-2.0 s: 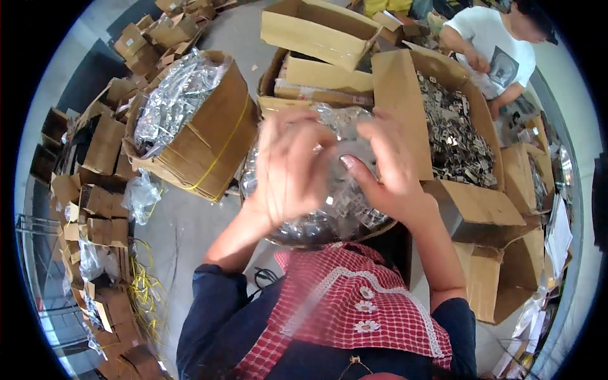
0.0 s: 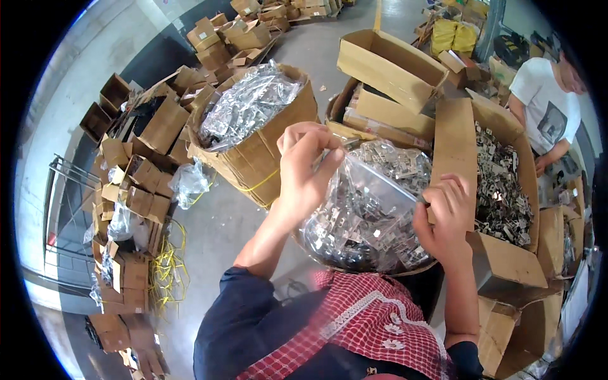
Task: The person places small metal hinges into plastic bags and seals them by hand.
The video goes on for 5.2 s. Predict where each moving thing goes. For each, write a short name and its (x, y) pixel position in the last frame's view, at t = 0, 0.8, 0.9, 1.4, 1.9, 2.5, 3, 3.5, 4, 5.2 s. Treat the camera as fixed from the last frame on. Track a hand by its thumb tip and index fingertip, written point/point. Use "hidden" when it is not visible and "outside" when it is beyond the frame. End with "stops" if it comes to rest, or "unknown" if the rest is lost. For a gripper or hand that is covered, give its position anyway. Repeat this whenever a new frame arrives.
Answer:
clear zip bag filled with hinges: (372, 209) (410, 246) stops
clear plastic zip bag: hidden hidden hidden (512, 323) (497, 244) (439, 189) (427, 219) (429, 217) (427, 226) (422, 227)
left hand: (334, 153)/(334, 147) (330, 122)/(330, 119) (366, 140)/(367, 134) (372, 159)/(376, 157) (470, 282)/(486, 246) (428, 208)/(441, 184) (414, 199)/(431, 195) (403, 161)/(425, 184) (416, 209)/(428, 200) (406, 202)/(417, 184)
right hand: (423, 204)/(428, 199) (541, 321)/(546, 316) (509, 341)/(513, 338) (526, 309)/(527, 304) (496, 280)/(498, 261) (457, 237)/(450, 219) (470, 242)/(458, 232) (461, 237)/(467, 233) (462, 234)/(469, 227) (440, 246)/(437, 243)

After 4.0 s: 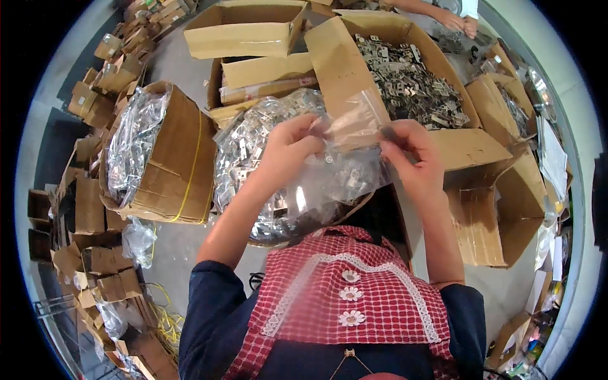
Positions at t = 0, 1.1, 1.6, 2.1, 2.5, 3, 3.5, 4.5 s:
clear plastic zip bag: (338, 157) (333, 160) (333, 186) (317, 145) (322, 111) (284, 122) (297, 118) (299, 112)
left hand: (318, 146)/(328, 131) (303, 145)/(302, 121) (338, 174)/(337, 184) (336, 164)/(329, 152) (305, 137)/(298, 136) (272, 131)/(270, 130) (287, 134)/(284, 131) (290, 134)/(290, 122)
right hand: (383, 146)/(386, 135) (365, 169)/(361, 168) (345, 184)/(352, 189) (351, 156)/(342, 130) (377, 110)/(372, 101) (416, 102)/(425, 96) (417, 108)/(428, 90) (410, 96)/(419, 106)

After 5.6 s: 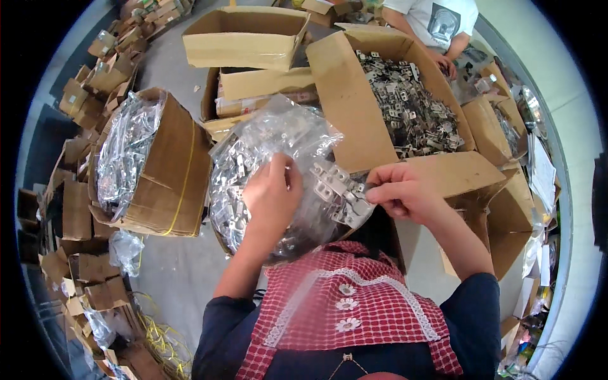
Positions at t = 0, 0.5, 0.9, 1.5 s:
clear plastic zip bag: (296, 147) (308, 174) (295, 188) (310, 173)
small bunch of metal hinges: (338, 186) (325, 187) (292, 215) hidden
left hand: (291, 169)/(288, 166) (322, 202)/(323, 194) (268, 152)/(264, 150) (292, 170)/(286, 167)
right hand: (371, 192)/(372, 191) (332, 180)/(331, 183) (332, 164)/(319, 156) (398, 84)/(400, 78)

